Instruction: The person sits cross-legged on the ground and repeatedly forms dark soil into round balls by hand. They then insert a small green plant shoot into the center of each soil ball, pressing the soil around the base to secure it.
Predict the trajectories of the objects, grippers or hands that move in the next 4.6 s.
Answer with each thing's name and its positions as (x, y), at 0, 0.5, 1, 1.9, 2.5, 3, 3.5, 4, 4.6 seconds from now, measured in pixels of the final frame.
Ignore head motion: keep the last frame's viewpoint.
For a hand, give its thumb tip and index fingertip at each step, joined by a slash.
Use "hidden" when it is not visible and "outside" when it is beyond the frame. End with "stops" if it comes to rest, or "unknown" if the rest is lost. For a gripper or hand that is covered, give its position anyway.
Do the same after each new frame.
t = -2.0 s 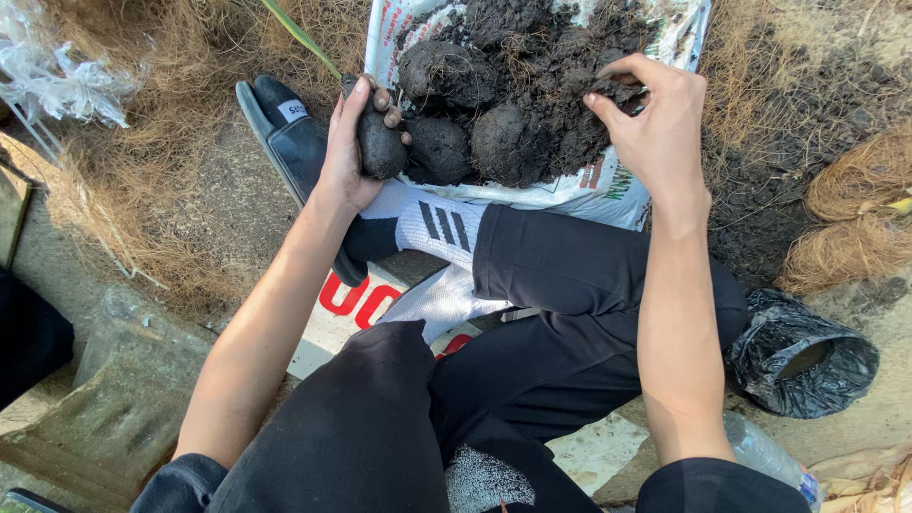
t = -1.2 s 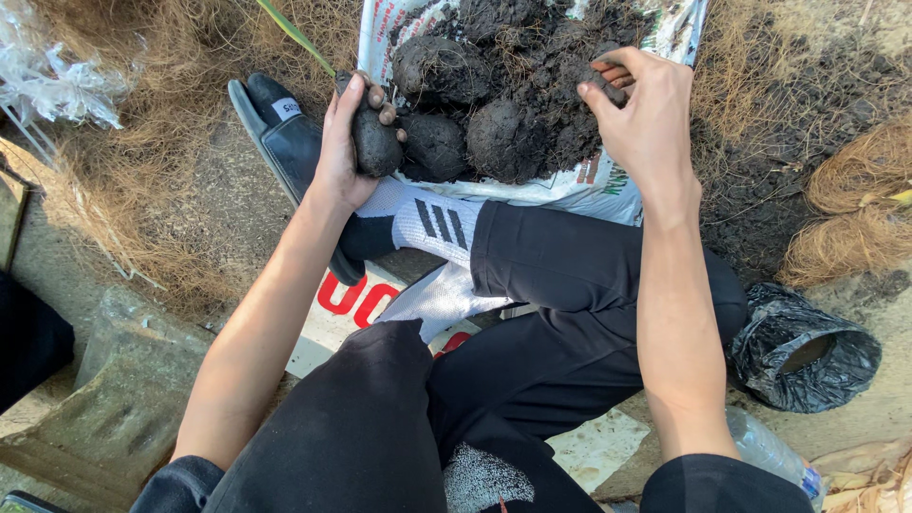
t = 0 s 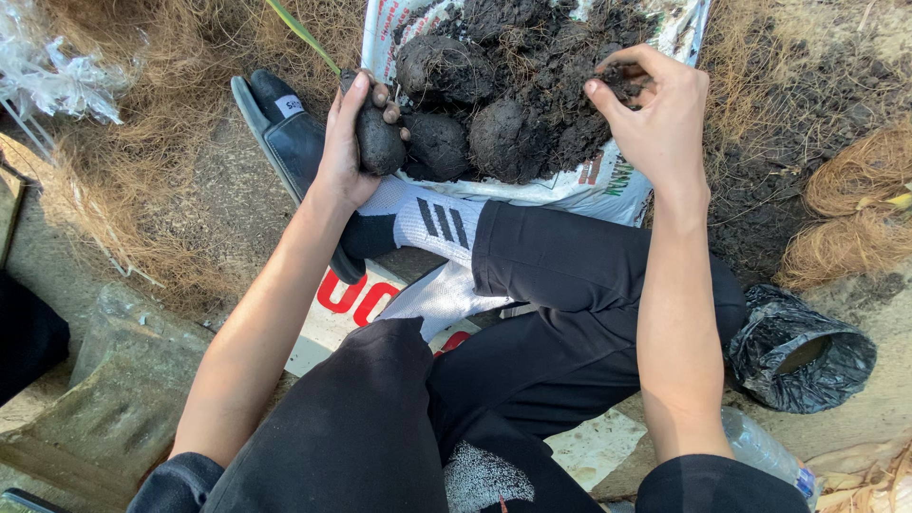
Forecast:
small clump of dark soil: (614, 84) (611, 89) (616, 86) (617, 89) (624, 104) (640, 108) (636, 120) (652, 98) (606, 80)
right hand: (598, 83)/(599, 62) (598, 96)/(594, 70) (600, 87)/(606, 70) (595, 88)/(603, 72) (602, 109)/(611, 91) (620, 109)/(607, 88) (619, 120)/(605, 100) (662, 88)/(650, 64) (617, 67)/(600, 51)

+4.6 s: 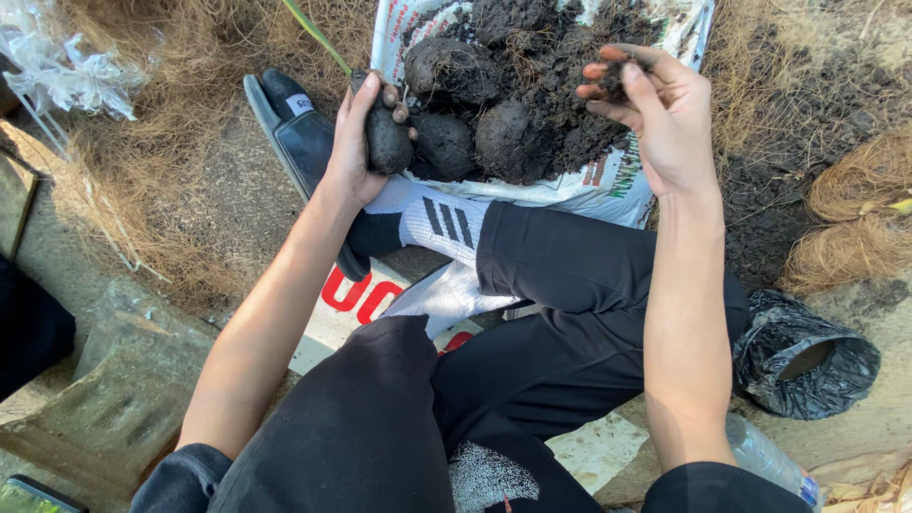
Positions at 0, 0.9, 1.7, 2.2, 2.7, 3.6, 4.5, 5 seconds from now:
green shoot with soil ball: (385, 133) (384, 142) (380, 136) (389, 144) (390, 143) (372, 140) (396, 152) (404, 131)
left hand: (372, 79)/(378, 83) (372, 87)/(387, 81) (344, 85)/(385, 72) (365, 86)/(398, 96) (358, 76)/(406, 90) (330, 76)/(383, 83) (373, 99)/(406, 109) (366, 102)/(397, 97)
right hand: (627, 67)/(610, 51) (615, 72)/(613, 53) (608, 75)/(611, 53) (596, 82)/(597, 57) (595, 82)/(596, 57) (599, 77)/(603, 53) stops

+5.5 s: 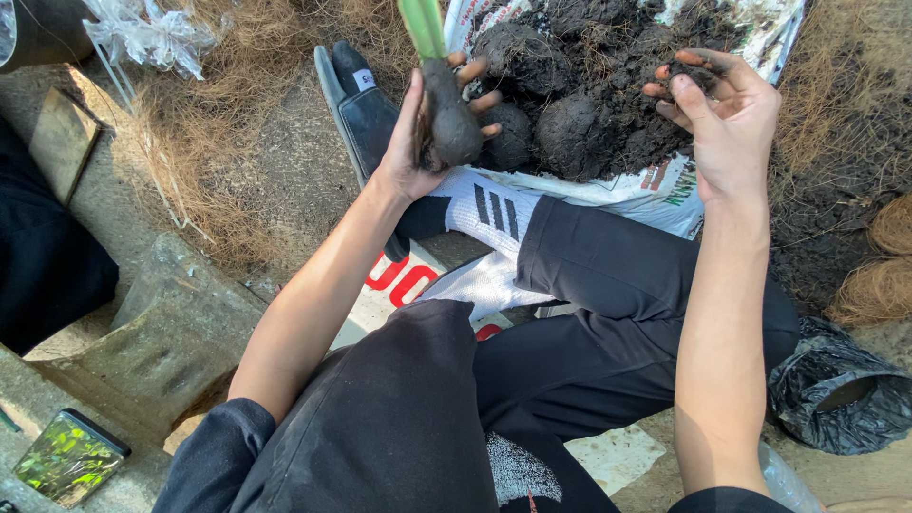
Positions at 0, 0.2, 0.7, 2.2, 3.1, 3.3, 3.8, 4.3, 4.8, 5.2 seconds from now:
green shoot with soil ball: (450, 114) (440, 122) (455, 120) (521, 126) (525, 137) (526, 131) (528, 133) (514, 153) (514, 152) (517, 139)
small clump of dark soil: (691, 80) (694, 80) (696, 88) (718, 118) (717, 115) (707, 115) (711, 116) (708, 116) (705, 117) (712, 114)
left hand: (408, 77)/(451, 72) (409, 68)/(465, 53) (430, 89)/(469, 62) (494, 86)/(546, 48) (499, 84)/(560, 89) (501, 76)/(562, 63) (515, 107)/(556, 66) (522, 104)/(562, 121) (500, 88)/(537, 137) (502, 84)/(539, 101)
right hand: (675, 79)/(683, 55) (680, 78)/(688, 51) (682, 88)/(690, 64) (716, 109)/(721, 91) (717, 104)/(721, 87) (701, 110)/(704, 96) (710, 107)/(716, 92) (707, 106)/(712, 94) (703, 108)/(708, 93) (711, 105)/(715, 93)

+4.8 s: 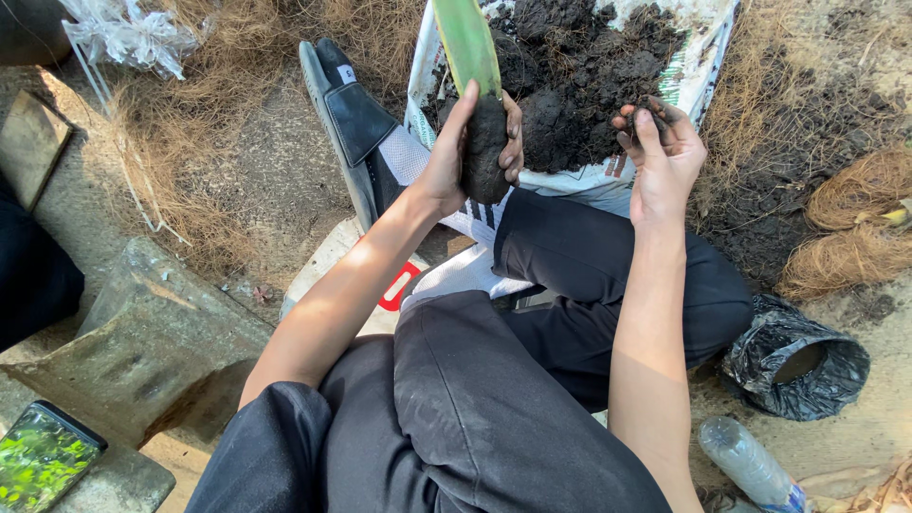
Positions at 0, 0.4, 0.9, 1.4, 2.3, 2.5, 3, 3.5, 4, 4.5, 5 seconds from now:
green shoot with soil ball: (484, 147) (486, 135) (462, 110) (456, 101) (487, 127) (490, 136) (497, 116) (470, 111) (477, 118) (476, 114) (474, 105)
left hand: (471, 88)/(504, 133) (472, 85)/(505, 102) (435, 69)/(479, 44) (418, 51)/(462, 35) (465, 57)/(512, 77) (471, 59)/(507, 89) (457, 68)/(498, 58) (441, 46)/(488, 31) (449, 63)/(489, 53) (441, 48)/(486, 29) (458, 64)/(491, 41)
right hand: (643, 113)/(647, 101) (649, 111)/(653, 101) (644, 113)/(653, 96) (645, 113)/(651, 99) (650, 110)/(647, 102) (648, 112)/(645, 102) (653, 108)/(663, 89) (664, 109)/(672, 91) (674, 112)/(667, 98) (659, 111)/(661, 98) (648, 113)/(646, 107)

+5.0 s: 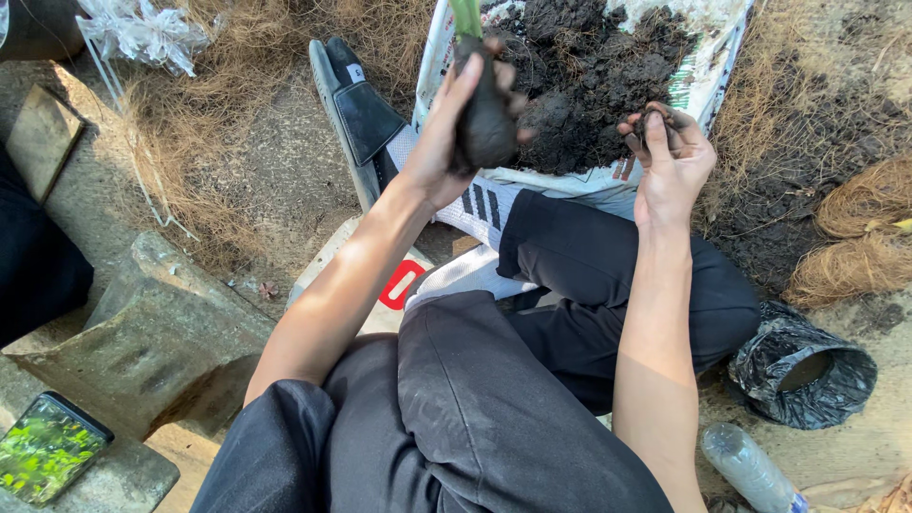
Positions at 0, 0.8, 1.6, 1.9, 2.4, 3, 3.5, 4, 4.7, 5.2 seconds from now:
green shoot with soil ball: (482, 104) (496, 127) (488, 143) (471, 114) (480, 105) (496, 113) (478, 110) (462, 118) (450, 122) (460, 128)
small clump of dark soil: (651, 128) (644, 130) (646, 127) (649, 127) (646, 125) (621, 131) (593, 119) (546, 131) hidden hidden
left hand: (467, 63)/(500, 41) (513, 89)/(516, 78) (490, 76)/(508, 92) (450, 66)/(481, 51) (461, 64)/(476, 33) (489, 75)/(497, 52) (447, 44)/(472, 30) (451, 71)/(446, 51) (456, 86)/(435, 66) (474, 93)/(451, 68)
right hand: (654, 117)/(652, 111) (641, 117)/(645, 108) (645, 120)/(649, 105) (652, 121)/(655, 105) (644, 124)/(653, 103) (625, 116)/(629, 98) (596, 117)/(604, 95) (537, 135)/(561, 102) (494, 218)/(516, 140) (504, 248)/(520, 145)

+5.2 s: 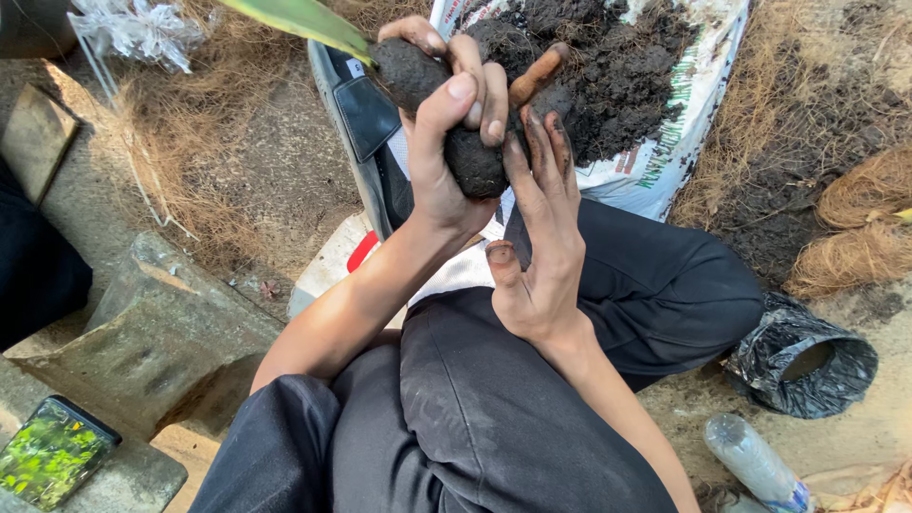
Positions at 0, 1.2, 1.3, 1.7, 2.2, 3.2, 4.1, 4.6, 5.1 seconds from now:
green shoot with soil ball: (452, 121) (505, 135) (518, 136) (498, 131) (544, 115) (519, 108) (516, 119) (518, 141) (498, 120)
left hand: (465, 85)/(441, 60) (506, 95)/(513, 69) (519, 106)/(528, 85) (501, 103)/(504, 68) (544, 60)/(571, 32) (534, 80)/(536, 40) (535, 94)/(530, 57) (536, 111)/(546, 80) (512, 94)/(535, 112)
right hand: (500, 244)/(515, 138) (537, 276)/(551, 166) (524, 281)/(536, 183) (514, 299)/(580, 204) (592, 220)/(624, 139) (543, 266)/(582, 150) (572, 280)/(560, 183) (570, 283)/(547, 187) (586, 267)/(554, 161)

